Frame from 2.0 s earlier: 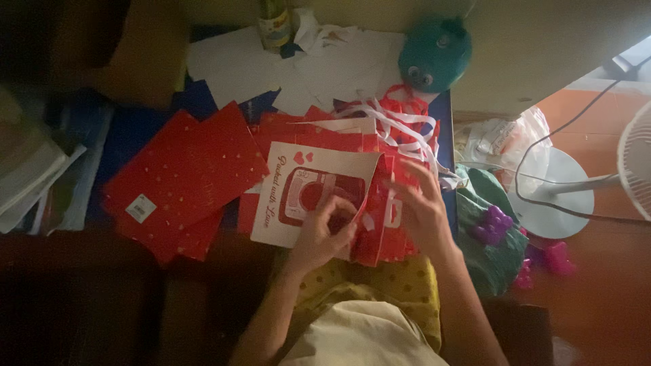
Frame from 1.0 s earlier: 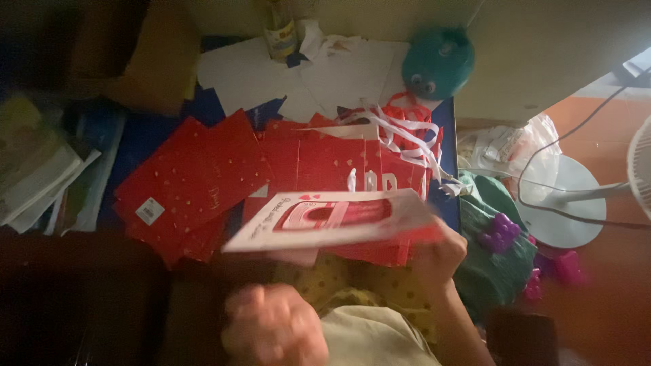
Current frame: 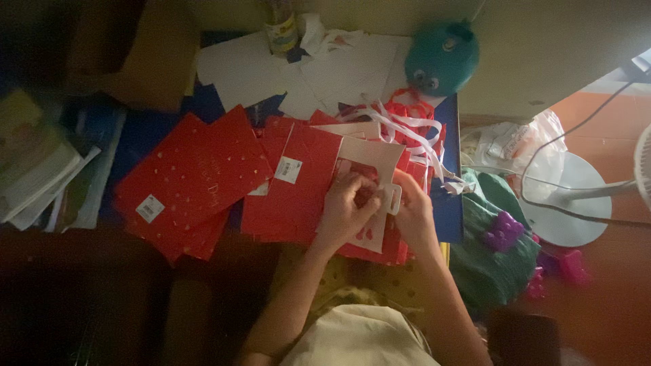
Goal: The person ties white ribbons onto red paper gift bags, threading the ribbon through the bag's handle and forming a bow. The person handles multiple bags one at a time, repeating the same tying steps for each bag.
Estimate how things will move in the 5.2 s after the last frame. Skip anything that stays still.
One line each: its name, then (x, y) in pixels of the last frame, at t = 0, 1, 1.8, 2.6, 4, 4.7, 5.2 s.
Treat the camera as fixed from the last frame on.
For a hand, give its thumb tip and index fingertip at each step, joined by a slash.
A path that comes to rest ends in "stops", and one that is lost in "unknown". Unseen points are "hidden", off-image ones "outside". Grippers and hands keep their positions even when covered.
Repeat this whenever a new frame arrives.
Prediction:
cream and red printed gift bag: (331, 187) (342, 228) (342, 200) (322, 191) stops
white ribbon: hidden (371, 225) (379, 198) (361, 208) (367, 187) (350, 184) hidden
left hand: (379, 194)/(372, 187) (366, 210)/(361, 210) (367, 205)/(363, 203) (369, 185)/(365, 182) (380, 198)/(367, 180) (365, 191)/(343, 172) (373, 191)/(366, 189)
right hand: (384, 195)/(385, 172) (384, 202)/(369, 197) (419, 198)/(410, 190) (399, 199)/(398, 188) (389, 211)/(387, 196) stops

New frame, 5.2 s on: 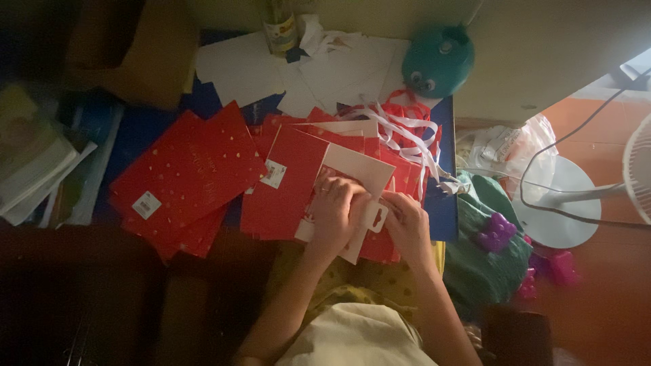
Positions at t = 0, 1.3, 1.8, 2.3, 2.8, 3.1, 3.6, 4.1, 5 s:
white ribbon: hidden (352, 201) (366, 205) (354, 201) (354, 202) (350, 201) (343, 197) (358, 207) (367, 209)
left hand: (370, 191)/(362, 188) (370, 195)/(363, 192) (362, 192)/(357, 193) (370, 194)/(366, 190) (367, 195)/(363, 194) (363, 191)/(358, 190) (344, 203)/(344, 187) (367, 222)/(354, 214) (370, 215)/(355, 207)
right hand: (385, 207)/(383, 194) (384, 201)/(380, 196) (379, 202)/(376, 195) (384, 203)/(382, 196) (384, 202)/(380, 197) (385, 206)/(383, 197) (381, 209)/(384, 196) (388, 205)/(386, 194) (376, 220)/(378, 214)

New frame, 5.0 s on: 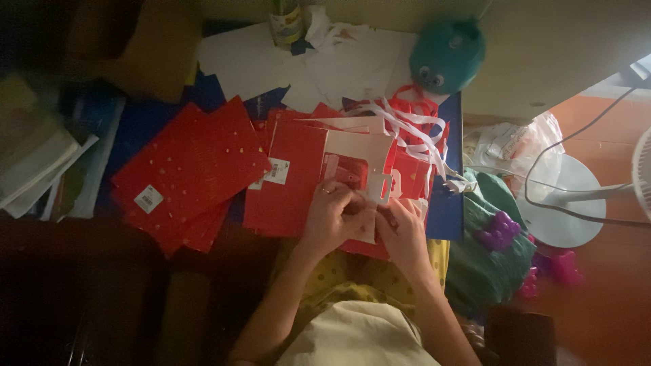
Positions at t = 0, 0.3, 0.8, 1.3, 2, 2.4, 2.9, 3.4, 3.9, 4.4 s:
white ribbon: (370, 205) (377, 203) (385, 202) (368, 201) (371, 192) (364, 185) (330, 204) (353, 202) (394, 193) (389, 197)
left hand: (373, 212)/(359, 204) (376, 211)/(363, 197) (369, 205)/(361, 201) (370, 206)/(363, 202) (375, 203)/(362, 199) (372, 203)/(365, 194) (262, 173)/(248, 163) (394, 227)/(372, 185) (375, 211)/(370, 199) (368, 213)/(365, 200)
right hand: (379, 217)/(381, 211) (379, 213)/(381, 207) (402, 204)/(405, 197) (378, 208)/(380, 205) (386, 201)/(388, 196) (399, 199)/(404, 179) (411, 199)/(404, 186) (431, 199)/(424, 188) (417, 201)/(417, 189) (394, 204)/(397, 202)

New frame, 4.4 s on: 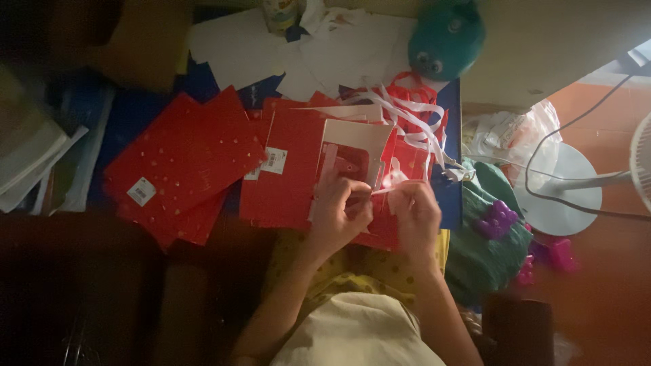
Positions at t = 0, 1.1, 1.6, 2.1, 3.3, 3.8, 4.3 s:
white ribbon: (387, 187) (384, 193) (378, 200) (380, 198) hidden hidden (411, 102)
left hand: (366, 203)/(363, 190) (365, 201)/(362, 188) (363, 209)/(360, 195) (366, 200)/(358, 196) (365, 212)/(371, 201) (386, 217)/(368, 184) (348, 191)/(344, 170)
right hand: (392, 194)/(395, 192) (387, 194)/(388, 184) (386, 200)/(388, 200) (387, 202)/(387, 201) (385, 203)/(379, 198) (387, 209)/(379, 194) (423, 108)/(415, 95)

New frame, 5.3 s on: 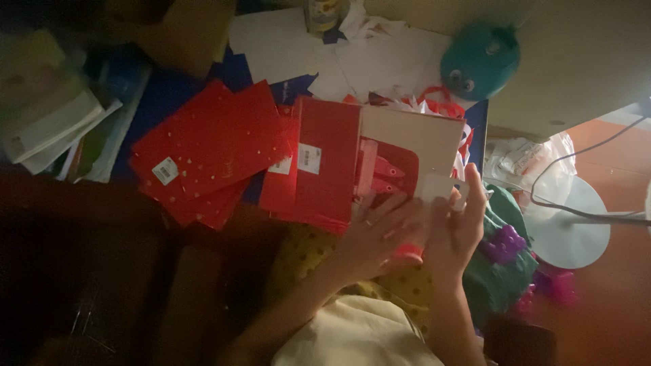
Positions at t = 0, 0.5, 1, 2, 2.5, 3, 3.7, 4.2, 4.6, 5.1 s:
cream and red printed gift bag: (371, 175) (281, 133) (216, 146) stops
red paper gift bag: hidden (341, 216) (341, 216) (331, 172) (342, 177) stops
white ribbon: hidden hidden (375, 170) (373, 168) (372, 190) (367, 195) (361, 190) (357, 200) (353, 201) (389, 207)
left hand: (417, 258)/(419, 224) (328, 172)/(320, 154) (317, 166)/(298, 140) (374, 168)/(363, 167) (373, 180)/(371, 184) (368, 187)/(364, 192) (351, 177)/(351, 176) (343, 177)/(341, 180) (333, 163)/(339, 168) (380, 190)/(378, 174)
right hand: (443, 201)/(474, 167) (382, 201)/(396, 156) (368, 199)/(362, 182) (406, 192)/(405, 178) (408, 196)/(410, 179) (382, 193)/(387, 178) (389, 189)/(389, 180) (390, 192)/(385, 194) (396, 192)/(387, 184) (395, 188)/(389, 182)

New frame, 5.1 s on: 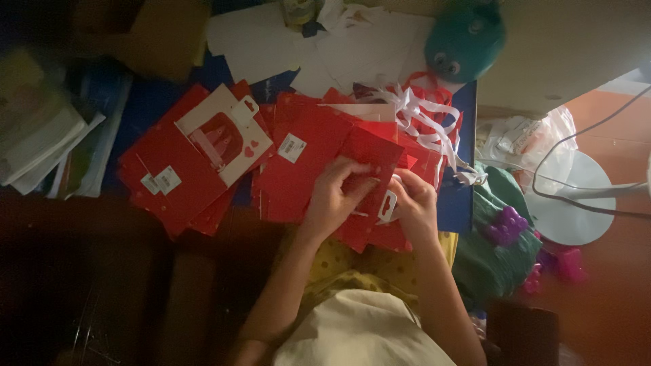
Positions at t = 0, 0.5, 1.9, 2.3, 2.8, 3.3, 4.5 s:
white ribbon: (384, 198) (361, 179) (346, 186) (344, 171) (334, 189) (338, 200) (342, 201)
left hand: (373, 182)/(370, 167) (372, 181)/(368, 155) (375, 180)/(368, 178) (372, 179)/(370, 171) (373, 182)/(368, 182) stops
right hand: (389, 179)/(383, 173) (393, 181)/(386, 172) (389, 184)/(383, 179) (386, 185)/(385, 176) (379, 190)/(382, 184) (387, 188)/(387, 186) (386, 189)/(385, 182)

